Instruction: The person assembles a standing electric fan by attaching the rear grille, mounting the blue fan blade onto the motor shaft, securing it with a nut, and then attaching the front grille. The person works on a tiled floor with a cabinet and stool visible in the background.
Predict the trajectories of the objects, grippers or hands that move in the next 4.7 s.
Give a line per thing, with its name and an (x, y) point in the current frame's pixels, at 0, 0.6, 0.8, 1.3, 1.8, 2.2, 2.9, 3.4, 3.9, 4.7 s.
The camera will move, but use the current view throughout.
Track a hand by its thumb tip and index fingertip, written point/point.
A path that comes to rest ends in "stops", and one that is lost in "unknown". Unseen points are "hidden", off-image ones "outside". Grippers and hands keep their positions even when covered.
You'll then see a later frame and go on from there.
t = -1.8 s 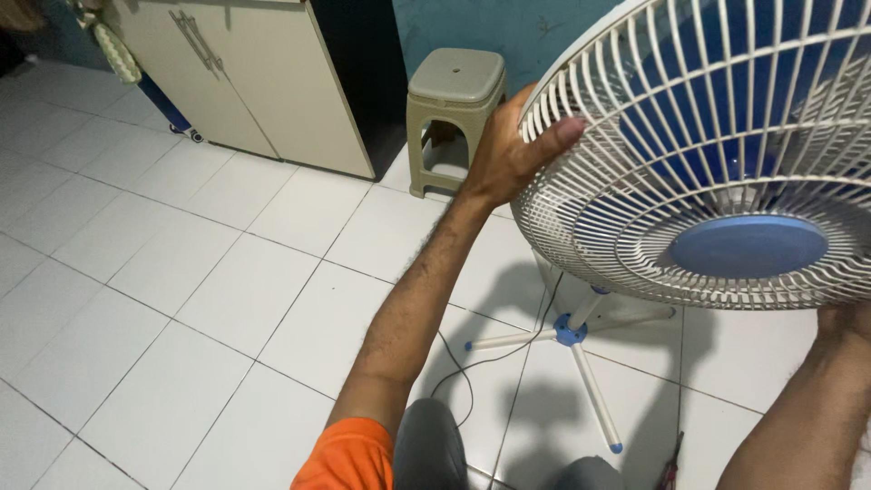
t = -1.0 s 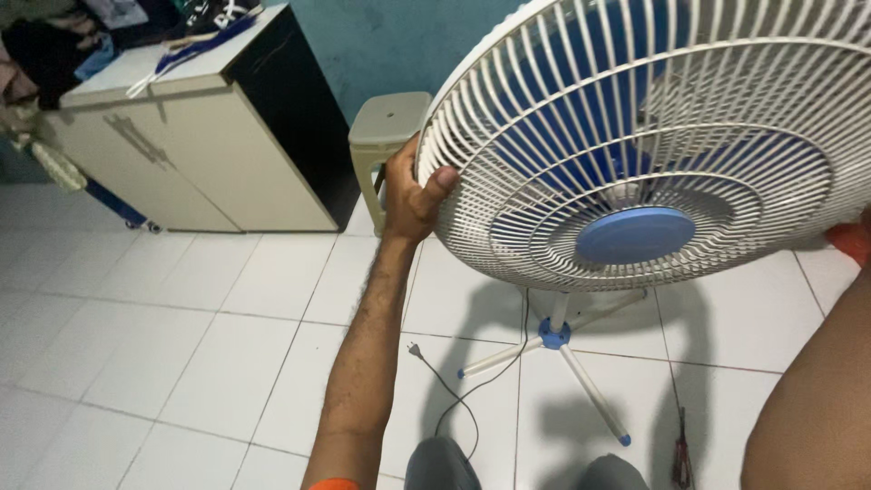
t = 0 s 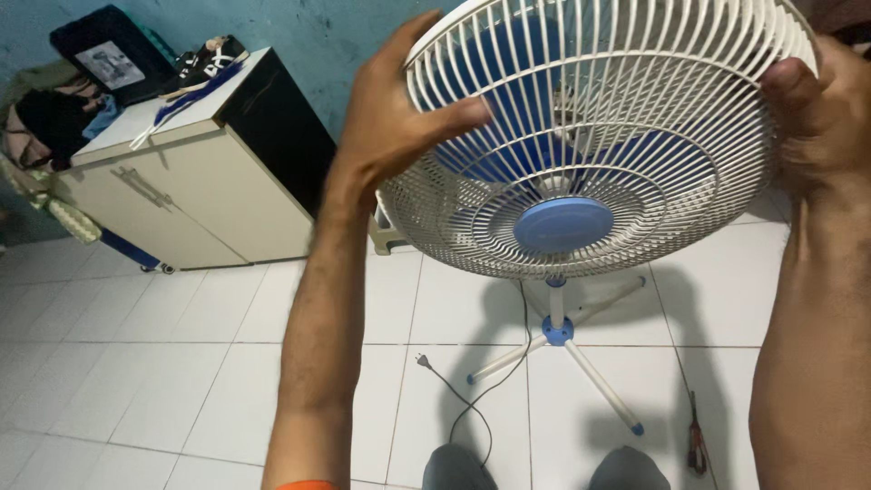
white and blue standing fan: (561, 184) (564, 187) (562, 189) (565, 197) (565, 195) (573, 193) (571, 193) (572, 203) (578, 205) (579, 208)
left hand: (470, 119)/(432, 34) (505, 100)/(464, 26) (507, 106)/(467, 28) (516, 114)/(479, 39) (501, 114)/(472, 40) (495, 109)/(468, 35) (490, 96)/(471, 37) (471, 110)/(457, 78) (442, 284)/(457, 240) (449, 279)/(472, 249)
right hand: (778, 80)/(754, 49) (775, 81)/(753, 61) (798, 67)/(765, 55) (814, 62)/(758, 57) (866, 74)/(783, 74) (866, 118)/(755, 67) (824, 195)/(750, 138) (805, 201)/(757, 152) (818, 222)/(736, 166) (718, 269)/(695, 221)

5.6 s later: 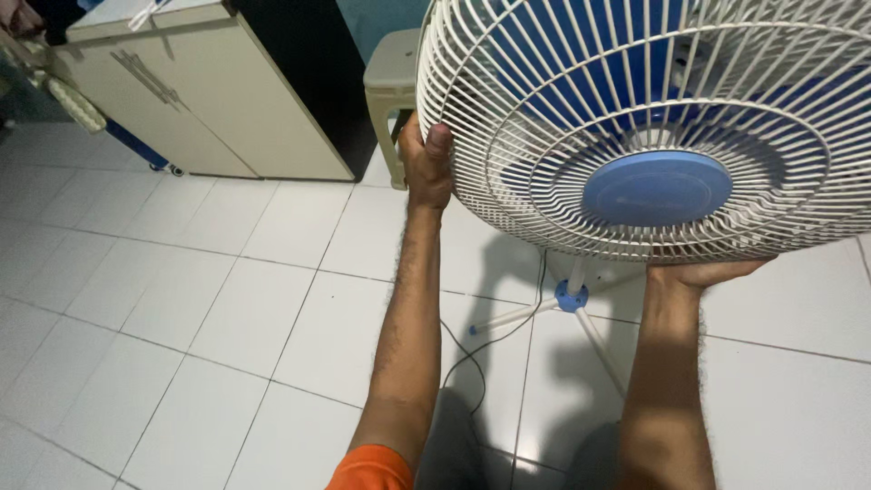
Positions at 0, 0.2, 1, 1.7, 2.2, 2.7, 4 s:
white and blue standing fan: (651, 139) (645, 135) (651, 131) (648, 143) (657, 148) (659, 152) (637, 162)
left hand: (437, 131)/(454, 108) (436, 130)/(454, 117) (439, 129)/(454, 106) outside outside outside outside
right hand: (786, 233)/(777, 172) (791, 223)/(776, 165) outside outside outside unknown

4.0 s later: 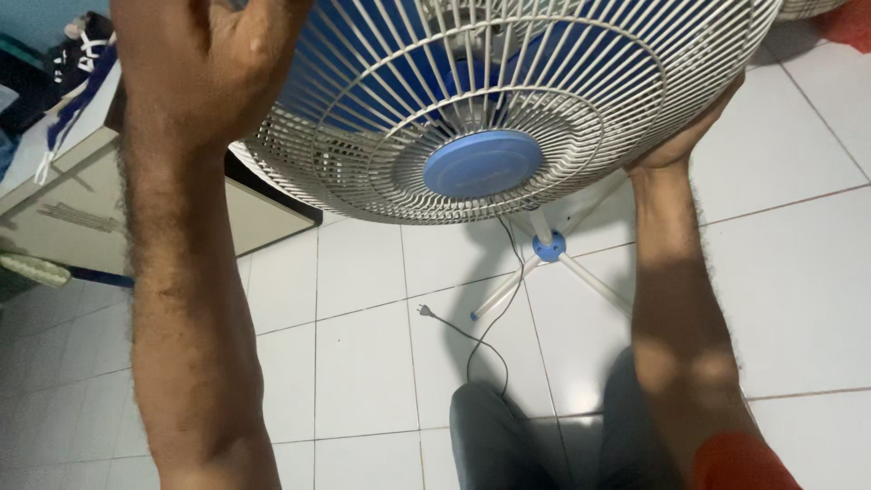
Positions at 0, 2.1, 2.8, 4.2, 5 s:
white and blue standing fan: (480, 120) (476, 124) (485, 121) (524, 107) (529, 88)
left hand: outside/(273, 12) (274, 124)/(182, 37) (324, 203)/(333, 158) (381, 225)/(378, 187) (405, 197)/(393, 174)
right hand: (737, 73)/(694, 22) (746, 119)/(718, 37) (720, 114)/(643, 41) (522, 179)/(523, 169) (518, 180)/(523, 167)

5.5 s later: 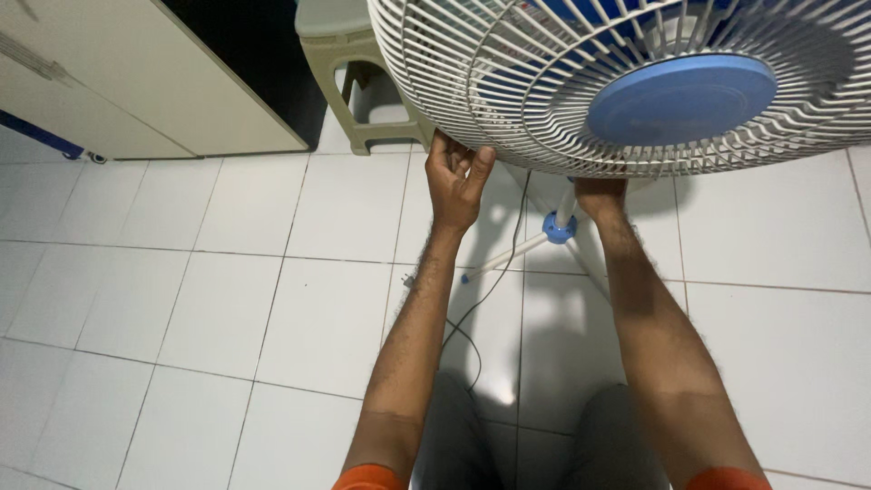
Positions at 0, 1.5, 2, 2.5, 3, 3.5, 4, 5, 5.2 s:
white and blue standing fan: (670, 63) (786, 144) stops
power cord with plug: (456, 327) (456, 327) (474, 314) (447, 259) (489, 242) (490, 251) stops
left hand: (488, 150)/(468, 116) (474, 333)/(449, 321) (486, 319)/(473, 321) (445, 263)/(441, 264) (489, 247)/(483, 246) (513, 335)/(508, 330) (531, 338)/(539, 310) outside/(738, 412) outside/(664, 397)
right hand: (573, 161)/(579, 149) (588, 368)/(597, 364) (590, 380)/(597, 377) (633, 389)/(639, 388) (643, 371)/(651, 368) (604, 343)/(597, 345) (664, 359)/(634, 333) outside outside

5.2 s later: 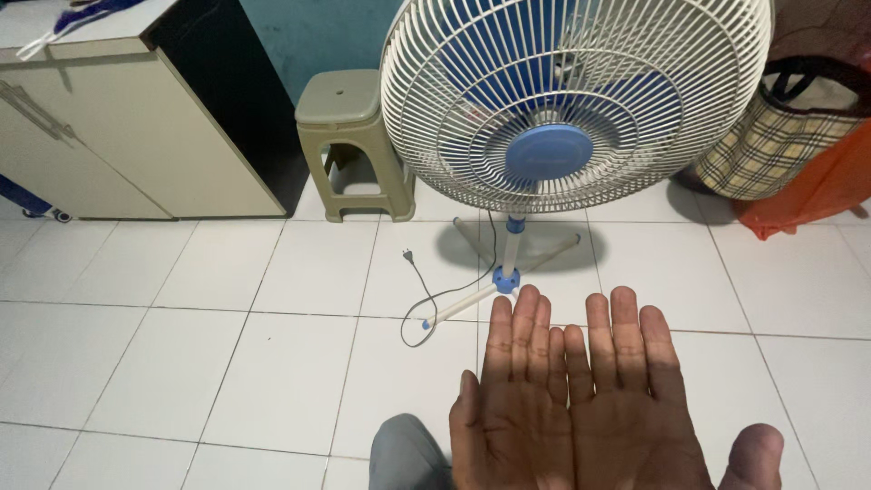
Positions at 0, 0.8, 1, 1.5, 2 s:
left hand: (479, 364)/(525, 293) (457, 377)/(502, 307) (458, 377)/(503, 308) (452, 375)/(499, 309) (447, 375)/(493, 306)
right hand: (715, 393)/(594, 321) (711, 395)/(581, 328) (732, 404)/(597, 321) (748, 416)/(613, 323) (755, 410)/(641, 322)

